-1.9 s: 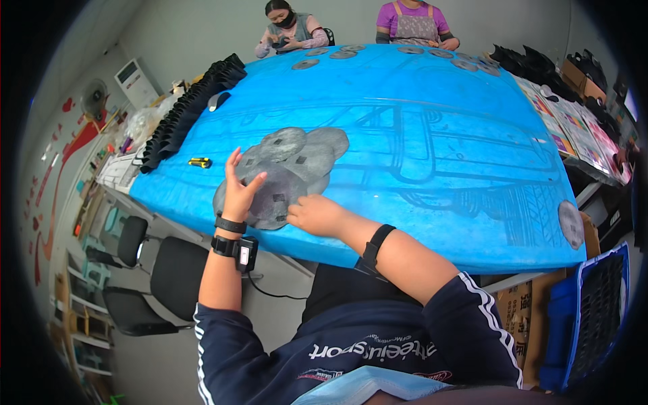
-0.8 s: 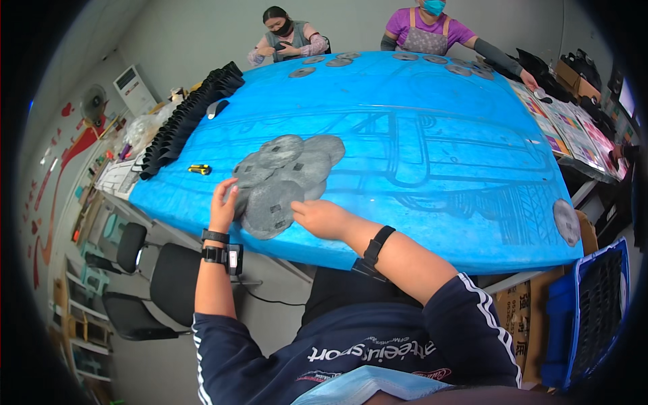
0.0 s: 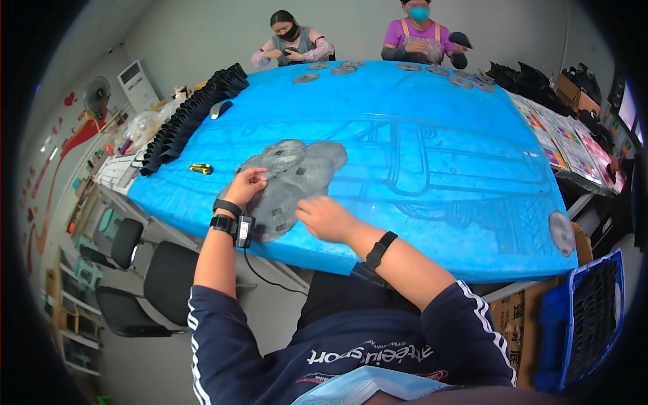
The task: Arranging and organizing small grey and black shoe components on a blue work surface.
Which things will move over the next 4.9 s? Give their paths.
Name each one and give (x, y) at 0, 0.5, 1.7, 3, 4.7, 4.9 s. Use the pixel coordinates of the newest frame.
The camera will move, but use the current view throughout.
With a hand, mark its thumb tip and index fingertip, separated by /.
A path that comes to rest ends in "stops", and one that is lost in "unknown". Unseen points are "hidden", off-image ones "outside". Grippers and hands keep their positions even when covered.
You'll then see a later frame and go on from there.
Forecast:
round grey fabric piece with black underside: (562, 233) (562, 233) (559, 233) (286, 283) (222, 141) (219, 146)
left hand: (266, 182)/(267, 169) (263, 187)/(267, 188) (295, 250)/(293, 241) (264, 279)/(263, 276) (199, 125)/(199, 128) (200, 124)/(200, 127)
right hand: (309, 220)/(304, 215) (309, 221)/(305, 216) (548, 245)/(556, 246) (443, 248)/(450, 219) (435, 231)/(436, 218) (434, 234)/(433, 219)

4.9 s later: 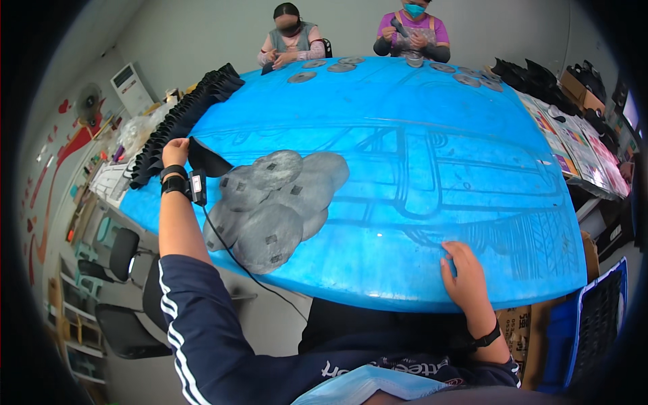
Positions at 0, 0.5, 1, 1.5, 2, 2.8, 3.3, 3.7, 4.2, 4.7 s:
round grey fabric piece with black underside: (208, 159) (214, 156) (219, 161) (202, 157) (214, 155) (221, 191) (222, 191) (222, 185) (215, 176) (219, 177)
left hand: (187, 134)/(187, 137) (191, 134)/(188, 137) (195, 139)/(192, 143) (179, 138)/(177, 141) (195, 130)/(192, 132) (201, 203)/(201, 202) (205, 203)/(204, 202) (206, 195)/(207, 194) (208, 179)/(195, 166) (198, 190)/(200, 179)
right hand: (445, 260)/(446, 244) (418, 273)/(407, 256) (267, 202)/(262, 200) (271, 209)/(271, 211) (264, 195)/(259, 192) (270, 190)/(265, 185) (267, 196)/(260, 188) (229, 202)/(229, 184) (231, 161)/(231, 163) (230, 161)/(229, 157)

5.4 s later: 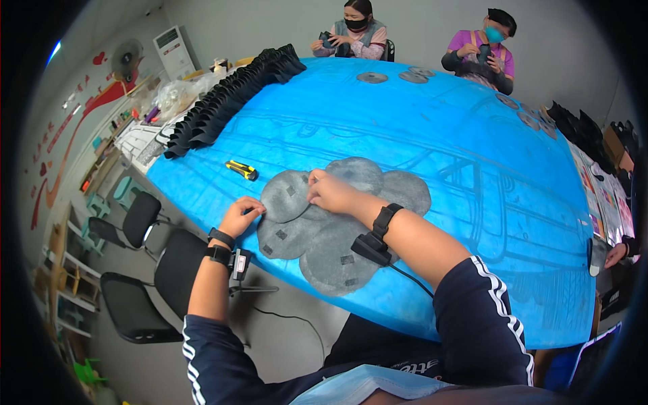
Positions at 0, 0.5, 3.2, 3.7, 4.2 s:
left hand: (260, 208)/(263, 207) (249, 204)/(246, 199) unknown
right hand: (312, 198)/(310, 198) (427, 211)/(425, 205) (590, 273)/(593, 266) (586, 277)/(590, 270) (584, 272)/(588, 264)

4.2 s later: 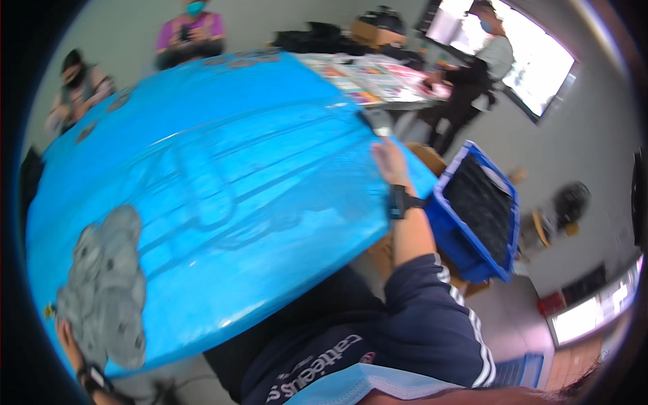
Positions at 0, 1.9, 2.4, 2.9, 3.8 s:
right hand: (382, 143)/(382, 134) (392, 147)/(395, 138) (385, 148)/(390, 139) (381, 154)/(383, 147) (401, 145)/(392, 140)

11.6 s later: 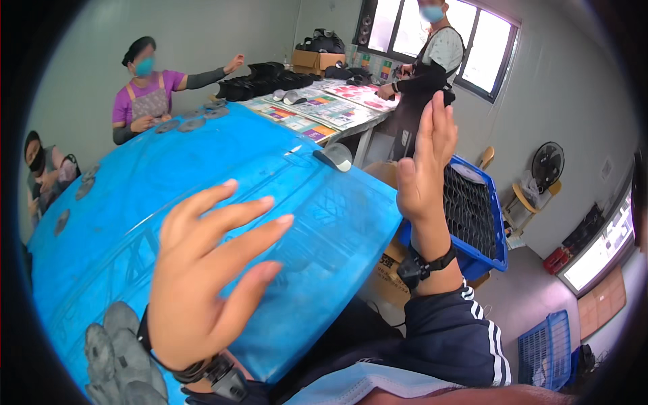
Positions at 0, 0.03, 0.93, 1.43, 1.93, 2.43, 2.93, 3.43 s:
left hand: (255, 281)/(270, 231) (271, 268)/(284, 224) (221, 256)/(243, 168) (162, 280)/(124, 180) (189, 380)/(189, 376) (203, 324)/(204, 294) (244, 280)/(275, 220) (171, 279)/(101, 203)
right hand: (397, 168)/(433, 103) (399, 156)/(429, 103) (444, 264)/(437, 215) (491, 178)/(468, 135) (312, 224)/(307, 219) (374, 254)/(428, 164) (348, 252)/(321, 264) (419, 234)/(428, 174)

